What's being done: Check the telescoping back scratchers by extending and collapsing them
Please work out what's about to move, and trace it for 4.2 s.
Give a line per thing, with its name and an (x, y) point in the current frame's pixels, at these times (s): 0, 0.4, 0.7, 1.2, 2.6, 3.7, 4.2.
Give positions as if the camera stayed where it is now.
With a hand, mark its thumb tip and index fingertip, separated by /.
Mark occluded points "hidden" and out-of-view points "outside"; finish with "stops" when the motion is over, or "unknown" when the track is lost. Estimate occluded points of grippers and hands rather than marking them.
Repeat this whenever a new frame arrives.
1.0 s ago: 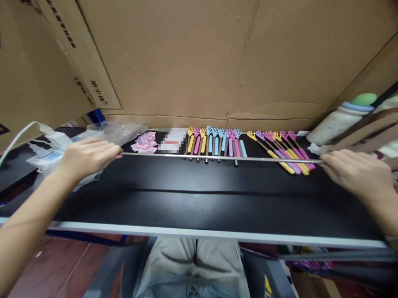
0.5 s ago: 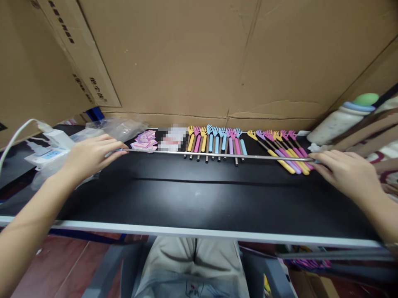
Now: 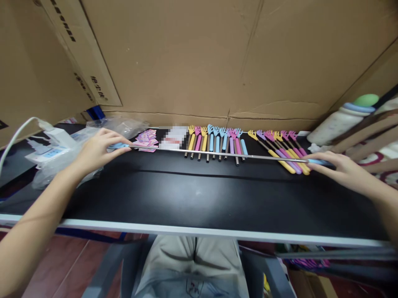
blue telescoping back scratcher: (219, 153) (219, 151) (219, 153) (218, 159) (220, 149) (216, 159) (216, 163)
left hand: (129, 147)/(130, 147) (127, 144)/(128, 142) (150, 150)/(152, 146) (208, 160)/(205, 156) (133, 144)/(123, 147) (167, 156)/(159, 157) (206, 165)/(195, 167)
right hand: (307, 165)/(302, 159) (310, 165)/(309, 159) (287, 163)/(286, 158) (230, 163)/(228, 162) (310, 157)/(306, 155) (268, 164)/(268, 164) (226, 167)/(230, 169)

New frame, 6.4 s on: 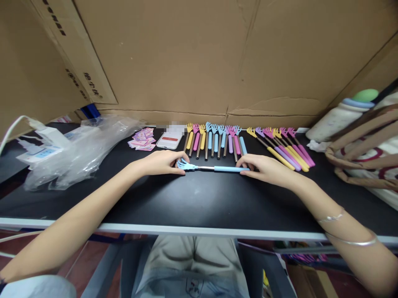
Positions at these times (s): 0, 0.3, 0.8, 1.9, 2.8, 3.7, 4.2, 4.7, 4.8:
right hand: (241, 171)/(240, 169) (243, 173)/(243, 171) stops

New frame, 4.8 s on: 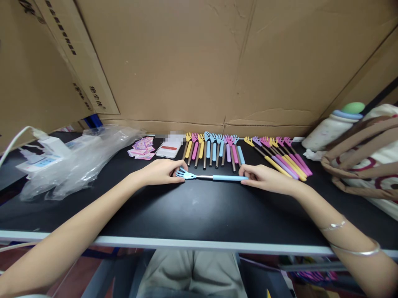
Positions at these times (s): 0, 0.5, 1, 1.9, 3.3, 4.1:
blue telescoping back scratcher: (212, 177) (212, 177) (212, 177) (214, 176) (256, 136) (257, 156)
left hand: (183, 179)/(184, 173) (183, 180)/(185, 173) (180, 181)/(184, 175) (190, 181)/(190, 179) (187, 169)/(188, 172) (184, 170)/(187, 172)
right hand: (241, 182)/(243, 180) (240, 182)/(240, 181) (240, 180)/(240, 180) (232, 179)/(229, 178) (257, 140)/(254, 141) (258, 157)/(257, 152)

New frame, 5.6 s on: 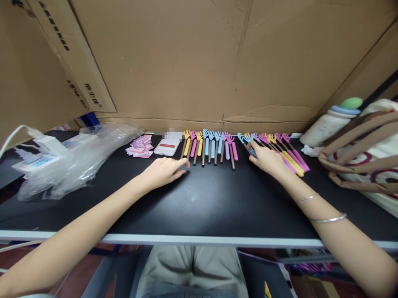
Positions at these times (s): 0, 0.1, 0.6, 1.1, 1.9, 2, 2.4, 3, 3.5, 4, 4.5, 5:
blue claw back scratcher with metal shaft: (249, 150) (250, 146) (202, 164) (203, 169) (194, 152) (195, 152) (195, 153) (195, 157) (194, 160) (194, 160) (192, 152) (193, 156)
light blue handle sleeve: (252, 151) (254, 148) (220, 158) (221, 159) (237, 155) (238, 154) (237, 155) (235, 159) (234, 163) (235, 165) (233, 154) (230, 158)
left hand: (183, 170)/(186, 168) (183, 169)/(186, 166) (190, 164)/(195, 155) (190, 170)/(190, 168) (180, 153)/(180, 150) (180, 153)/(180, 150) (179, 154)/(180, 152) (178, 157)/(179, 155) (178, 158)/(180, 156) (177, 157)/(179, 155) (170, 152)/(173, 149) (175, 155)/(177, 153)
right hand: (251, 155)/(249, 149) (253, 151)/(250, 146) (223, 164)/(218, 164) (221, 167)/(219, 166) (235, 156)/(230, 154) (235, 156)/(230, 154) (235, 158)/(229, 155) (231, 161)/(228, 158) (233, 162)/(228, 165) (232, 163)/(228, 167) (236, 157)/(236, 156) (237, 155)/(240, 166)

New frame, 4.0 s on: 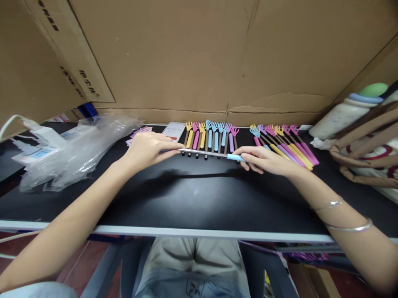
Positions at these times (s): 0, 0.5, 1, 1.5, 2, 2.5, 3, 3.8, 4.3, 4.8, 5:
blue claw back scratcher with metal shaft: (198, 152) (196, 144) (196, 148) (196, 146) (196, 147) (195, 145) (196, 146) (195, 144) (196, 148) (195, 141) (194, 143)
light blue handle sleeve: (241, 158) (240, 147) (236, 151) (233, 148) (234, 148) (232, 145) (232, 148) (230, 145) (231, 150) (231, 140) (231, 143)
left hand: (180, 149)/(181, 148) (172, 144)/(175, 141) (177, 148)/(179, 145) (175, 147)/(176, 146) (176, 147)/(178, 145) (175, 145)/(176, 143) (175, 146)/(178, 143) (173, 145)/(176, 143) (177, 146)/(179, 144) (173, 143)/(175, 140) (174, 144)/(175, 142)
right hand: (238, 156)/(232, 160) (241, 150)/(241, 149) (243, 148)/(246, 159) (245, 147)/(246, 147) (248, 147)/(247, 147) (247, 143)/(249, 148) (247, 144)/(253, 154) (245, 143)/(248, 150) (243, 141)/(250, 161) (248, 140)/(252, 146) (247, 139)/(250, 150)

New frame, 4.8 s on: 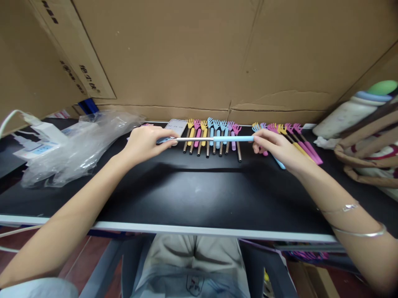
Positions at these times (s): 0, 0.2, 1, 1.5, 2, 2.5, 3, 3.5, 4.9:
right hand: (251, 138)/(255, 144) (251, 137)/(253, 149) (252, 135)/(253, 145) (250, 137)/(255, 147) (251, 135)/(255, 154) (251, 136)/(251, 144) (250, 138)/(254, 155) (253, 135)/(253, 148) (253, 138)/(255, 146)

